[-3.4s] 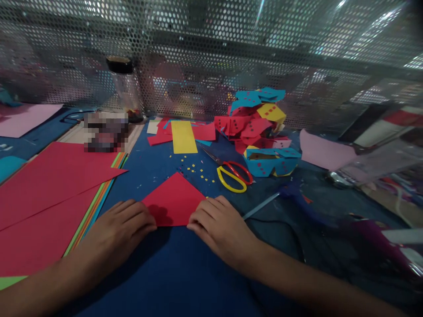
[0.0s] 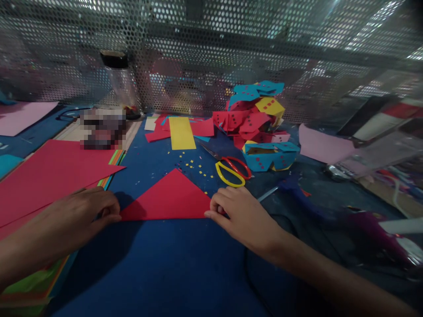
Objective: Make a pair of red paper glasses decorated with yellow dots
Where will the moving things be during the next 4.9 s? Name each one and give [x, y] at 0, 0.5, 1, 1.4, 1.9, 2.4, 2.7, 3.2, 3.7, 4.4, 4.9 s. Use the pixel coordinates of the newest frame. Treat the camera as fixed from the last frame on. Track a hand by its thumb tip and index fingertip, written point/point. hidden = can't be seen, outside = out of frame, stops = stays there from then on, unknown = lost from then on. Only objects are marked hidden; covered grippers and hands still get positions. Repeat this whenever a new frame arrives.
right hand: [206, 212]/[215, 214] [210, 212]/[217, 213] [217, 211]/[220, 214] [223, 209]/[220, 212] [223, 209]/[220, 213] [222, 209]/[220, 213] [223, 209]/[220, 213] [223, 209]/[220, 213] [223, 209]/[220, 213] [229, 212]/[223, 215] [221, 209]/[217, 212]

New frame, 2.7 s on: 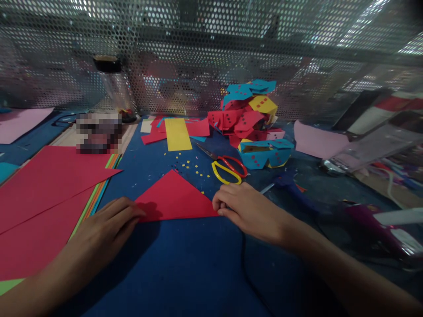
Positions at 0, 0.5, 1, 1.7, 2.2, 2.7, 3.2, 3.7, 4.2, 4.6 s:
left hand: [138, 217]/[147, 218] [155, 213]/[150, 219] [155, 216]/[161, 217] [165, 235]/[174, 219] [167, 235]/[178, 218] [162, 232]/[175, 222] [164, 236]/[175, 221] [165, 238]/[177, 219] stops
right hand: [220, 208]/[218, 212] [220, 208]/[218, 212] [220, 207]/[218, 212] [226, 210]/[220, 214] [217, 208]/[214, 211] [181, 213]/[185, 216] [195, 213]/[196, 216] [220, 213]/[219, 215] [231, 213]/[229, 216] [233, 213]/[231, 216]

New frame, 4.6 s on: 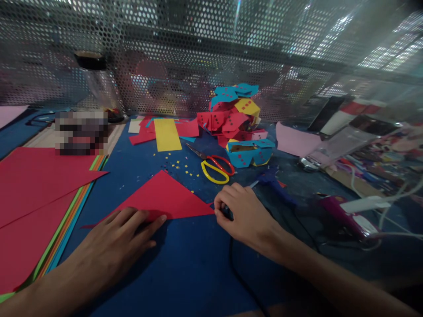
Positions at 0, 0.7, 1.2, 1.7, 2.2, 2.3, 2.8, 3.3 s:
left hand: [155, 241]/[167, 218] [154, 228]/[166, 219] [157, 213]/[159, 217] [152, 214]/[155, 219] [144, 216]/[147, 221] [141, 216]/[144, 221] [128, 217]/[128, 222] [111, 219]/[111, 224]
right hand: [221, 209]/[220, 212] [191, 216]/[188, 219] stops

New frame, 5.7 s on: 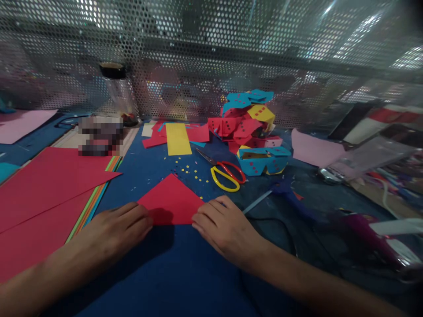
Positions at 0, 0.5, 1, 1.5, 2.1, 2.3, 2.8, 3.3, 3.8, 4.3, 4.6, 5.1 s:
right hand: [198, 221]/[195, 222] [197, 220]/[193, 221] [196, 214]/[195, 216] [194, 223]/[193, 224] [192, 223]/[195, 225] [191, 221]/[196, 224] [196, 220]/[200, 221] [198, 219]/[205, 220] [199, 219]/[208, 220] stops

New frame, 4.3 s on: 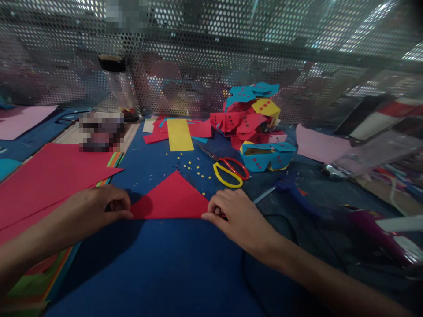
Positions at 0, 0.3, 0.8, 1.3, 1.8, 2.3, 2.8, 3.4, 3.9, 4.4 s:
left hand: [132, 209]/[126, 213] [127, 208]/[123, 212] [126, 209]/[121, 211] [126, 209]/[127, 217] [132, 216]/[143, 218] [151, 220]/[158, 221] [150, 228]/[167, 219] [158, 227]/[173, 220] [164, 229]/[177, 223] [165, 233]/[177, 221]
right hand: [203, 215]/[212, 216] [203, 215]/[211, 216] [205, 214]/[213, 215] [212, 212]/[214, 216] [215, 213]/[215, 217] [214, 215]/[214, 218] [210, 214]/[213, 216] [203, 219]/[198, 218] [200, 225]/[190, 218] [201, 228]/[187, 218]

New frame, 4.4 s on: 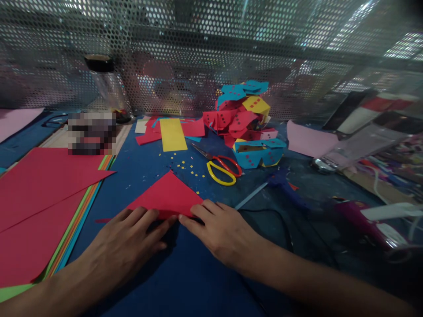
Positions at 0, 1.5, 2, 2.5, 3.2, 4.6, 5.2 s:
left hand: [160, 234]/[172, 220] [115, 231]/[139, 226] [131, 222]/[139, 227] [138, 218]/[139, 224] [139, 211]/[137, 214] unknown
right hand: [195, 227]/[181, 217] [207, 216]/[201, 219] [206, 216]/[202, 221] [200, 217]/[199, 220] [198, 213]/[201, 214] [207, 211]/[202, 214] [213, 212]/[202, 214]

